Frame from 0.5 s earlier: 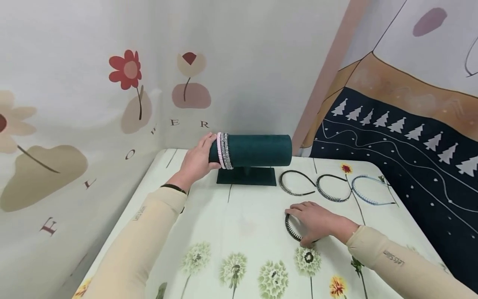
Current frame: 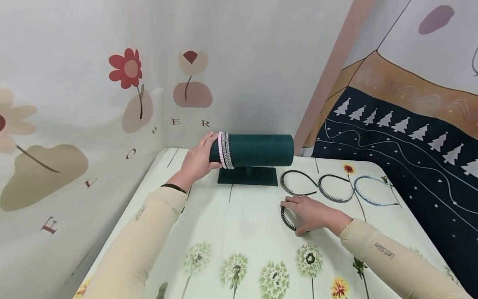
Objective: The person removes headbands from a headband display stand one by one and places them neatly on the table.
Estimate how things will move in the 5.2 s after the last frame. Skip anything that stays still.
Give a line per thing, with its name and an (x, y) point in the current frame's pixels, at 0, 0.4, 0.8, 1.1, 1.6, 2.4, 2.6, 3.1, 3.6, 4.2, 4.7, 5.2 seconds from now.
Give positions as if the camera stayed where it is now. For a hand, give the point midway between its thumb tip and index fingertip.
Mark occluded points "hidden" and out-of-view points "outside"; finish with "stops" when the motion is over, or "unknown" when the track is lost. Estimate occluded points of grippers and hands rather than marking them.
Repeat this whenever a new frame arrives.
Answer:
black and silver patterned headband: (229, 150) (229, 150) (229, 150) (229, 150) (229, 150) (229, 150) (229, 150) (229, 150) (229, 150) (228, 153) (229, 153) (242, 151)
right hand: (282, 219) (283, 217) (282, 205) (286, 183) (292, 148) (253, 127) (243, 130) (236, 132) (221, 142) (215, 150) (217, 148) (232, 147)

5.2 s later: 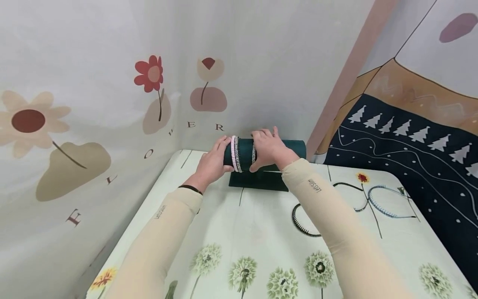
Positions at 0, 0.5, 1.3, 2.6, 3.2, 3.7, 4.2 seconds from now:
black and silver patterned headband: (254, 154) (270, 153) (282, 155) (287, 154) (293, 154) (297, 153) (300, 152)
right hand: (244, 151) (260, 151) (272, 152) (277, 153) (283, 153) (286, 152) (287, 152)

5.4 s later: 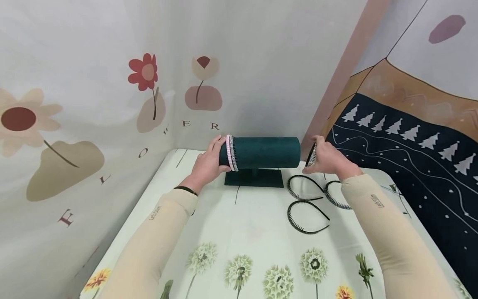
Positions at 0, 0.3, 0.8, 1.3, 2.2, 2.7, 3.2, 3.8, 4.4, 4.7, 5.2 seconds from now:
black and silver patterned headband: (311, 154) (315, 156) (318, 161) (316, 161) (320, 161) (325, 168) (315, 176) (308, 177) (310, 183) (311, 184) (317, 189)
right hand: (302, 154) (306, 156) (310, 159) (308, 160) (309, 157) (314, 163) (307, 175) (303, 177) (307, 181) (308, 183) (313, 187)

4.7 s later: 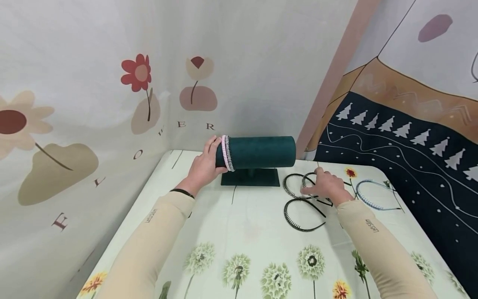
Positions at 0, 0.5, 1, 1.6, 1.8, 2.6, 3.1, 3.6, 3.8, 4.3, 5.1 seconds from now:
black and silver patterned headband: (307, 183) (313, 187) (328, 201) (337, 222) (337, 222) (335, 224) (339, 224) stops
right hand: (304, 181) (309, 185) (323, 200) (333, 221) (332, 221) (328, 220) (321, 213) (308, 193) (300, 189) (267, 174) (221, 155)

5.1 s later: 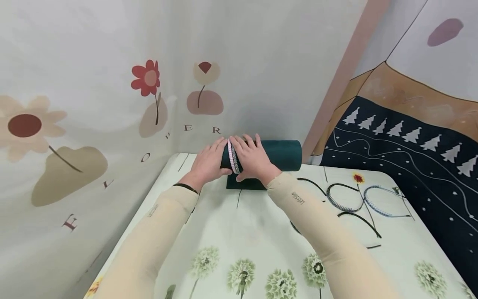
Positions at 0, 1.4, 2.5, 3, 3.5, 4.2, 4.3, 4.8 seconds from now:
gray patterned toothed headband: (235, 156) (282, 150) (306, 147) (296, 150) (344, 173) (393, 219) (393, 225) (392, 234)
right hand: (226, 158) (270, 150) (296, 147) (289, 148) (336, 173) (392, 221) (394, 226) (393, 237)

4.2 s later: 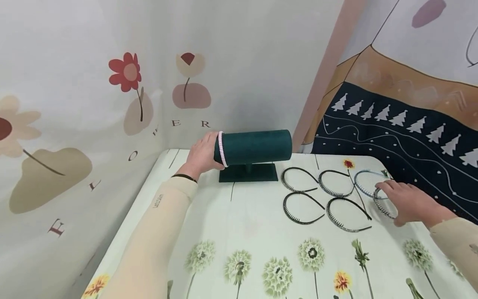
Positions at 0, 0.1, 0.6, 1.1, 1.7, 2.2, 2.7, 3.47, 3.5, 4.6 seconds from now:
gray patterned toothed headband: (382, 203) (383, 209) (383, 218) (381, 218) (381, 218) (381, 216) (385, 216) (386, 216) (386, 216) (398, 217)
right hand: (381, 205) (383, 210) (382, 220) (382, 221) (385, 220) (387, 218) (392, 217) (393, 217) (393, 217) (395, 205)

